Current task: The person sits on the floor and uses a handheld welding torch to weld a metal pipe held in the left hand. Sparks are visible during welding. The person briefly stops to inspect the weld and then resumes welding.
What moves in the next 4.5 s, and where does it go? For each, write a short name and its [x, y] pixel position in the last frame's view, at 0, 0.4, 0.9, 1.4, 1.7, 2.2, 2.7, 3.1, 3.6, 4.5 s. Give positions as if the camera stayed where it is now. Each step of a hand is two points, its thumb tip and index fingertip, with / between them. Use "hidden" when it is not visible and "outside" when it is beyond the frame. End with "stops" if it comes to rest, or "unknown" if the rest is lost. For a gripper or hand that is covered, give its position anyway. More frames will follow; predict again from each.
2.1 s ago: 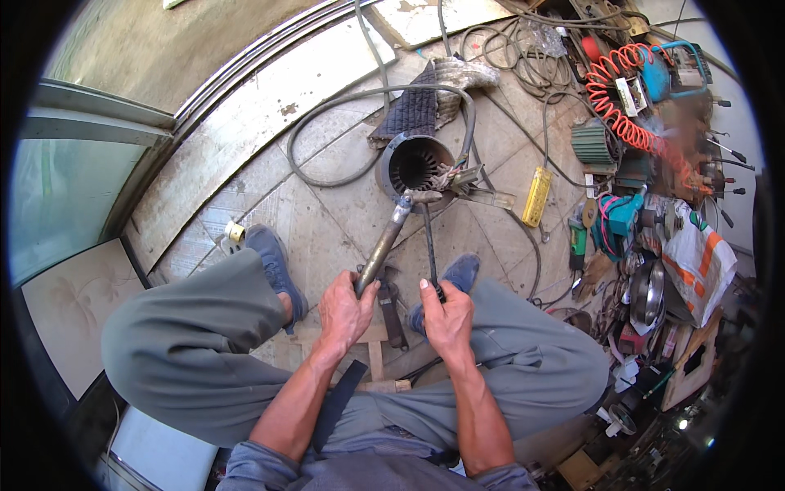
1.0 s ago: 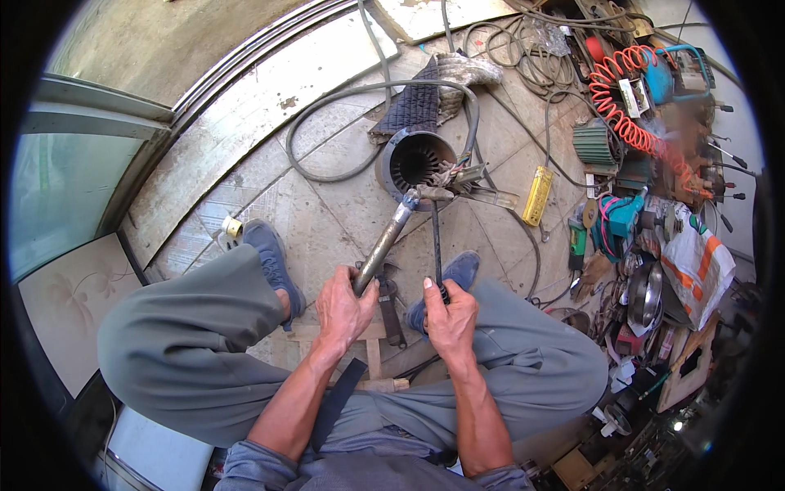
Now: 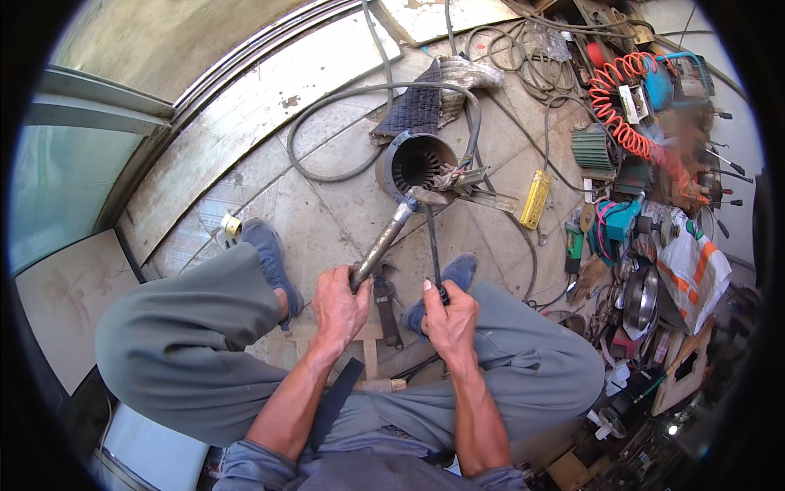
metal pipe with brass end: [381, 245] [381, 244] [381, 244] [380, 242] [379, 241] [378, 243] [376, 250] [375, 246] [360, 245] [362, 253]
black-handled chipping hammer: [434, 245] [434, 249] [431, 250] [428, 248] [427, 249] [427, 246] [679, 284] [545, 311] [445, 317] [444, 308]
green welding electrode holder: hidden hidden hidden hidden hidden hidden hidden hidden [429, 421] [408, 413]
left hand: [367, 283]/[354, 274] [370, 284]/[353, 278] [372, 284]/[355, 280] [373, 284]/[356, 281] [372, 281]/[357, 278] [371, 280]/[361, 279] [377, 279]/[372, 289] [374, 276]/[370, 280] [356, 268]/[354, 266] [357, 267]/[355, 266]
right hand: [428, 284]/[434, 304] [428, 291]/[432, 307] [428, 292]/[433, 311] [427, 289]/[433, 308] [429, 288]/[434, 308] [430, 287]/[435, 307] [648, 336]/[641, 337] [498, 322]/[493, 329] [436, 353]/[436, 360] [397, 402]/[385, 402]

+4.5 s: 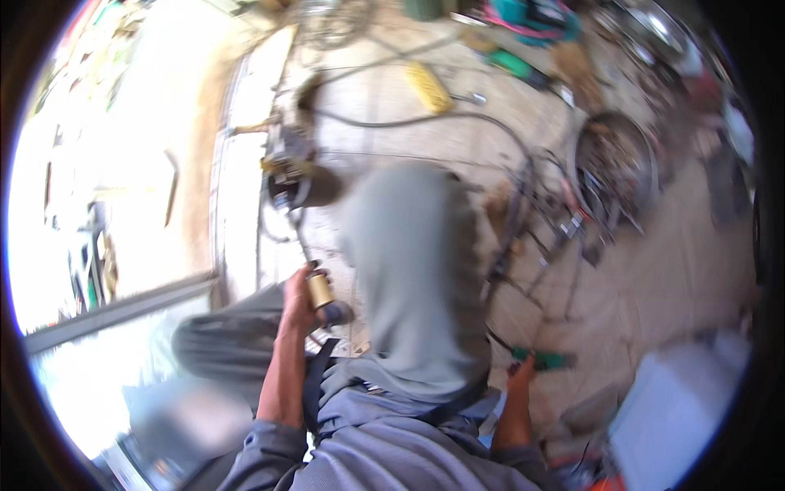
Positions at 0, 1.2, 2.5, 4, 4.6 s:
metal pipe with brass end: [307, 255] [323, 236] [338, 230] [345, 236] [349, 236]
green welding electrode holder: [542, 358] outside [156, 212] [282, 245] [285, 251]
left hand: [306, 265]/[316, 266] [326, 250]/[346, 254] [351, 246]/[356, 249] [359, 256]/[357, 263] [364, 255]/[361, 263]
right hand: [531, 352]/[523, 360] outside [262, 196]/[268, 190] [340, 256]/[356, 255] [339, 261]/[357, 259]

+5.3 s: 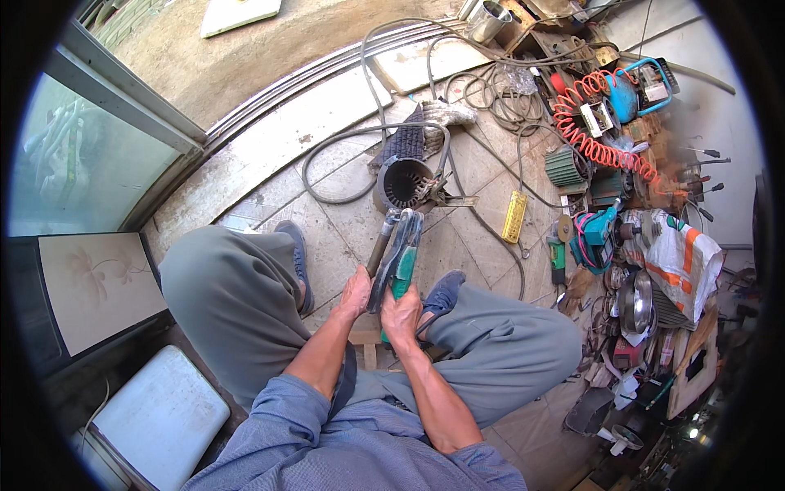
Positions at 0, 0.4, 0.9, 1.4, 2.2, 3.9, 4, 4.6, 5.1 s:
left hand: [377, 277]/[364, 279] [376, 277]/[365, 280] [376, 277]/[366, 279] [385, 282]/[380, 268] [374, 277]/[363, 277] [377, 279]/[366, 273] [376, 279]/[365, 272] [377, 276]/[366, 279] [376, 278]/[365, 280]

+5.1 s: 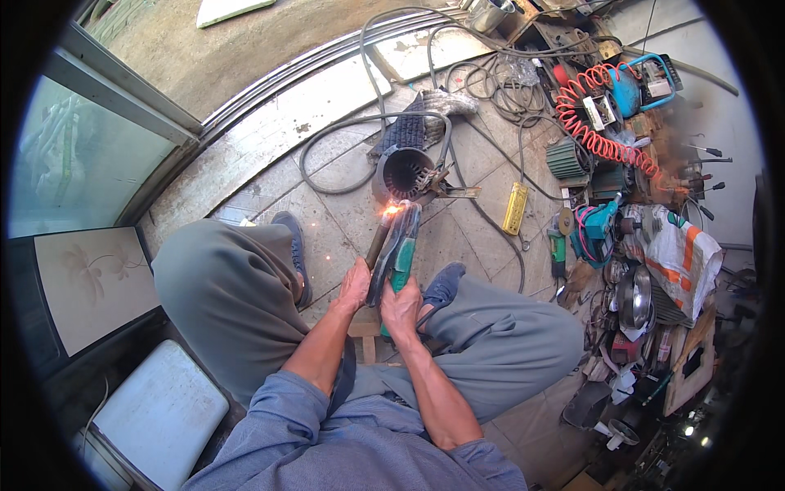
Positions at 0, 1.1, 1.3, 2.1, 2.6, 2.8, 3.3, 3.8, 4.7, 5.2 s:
left hand: [374, 269]/[364, 271] [376, 269]/[365, 269] [371, 268]/[363, 269] [379, 271]/[375, 258] [376, 269]/[363, 269] [375, 268]/[364, 267] [371, 269]/[361, 271] [375, 268]/[362, 270] [383, 267]/[371, 269] [385, 266]/[385, 272]

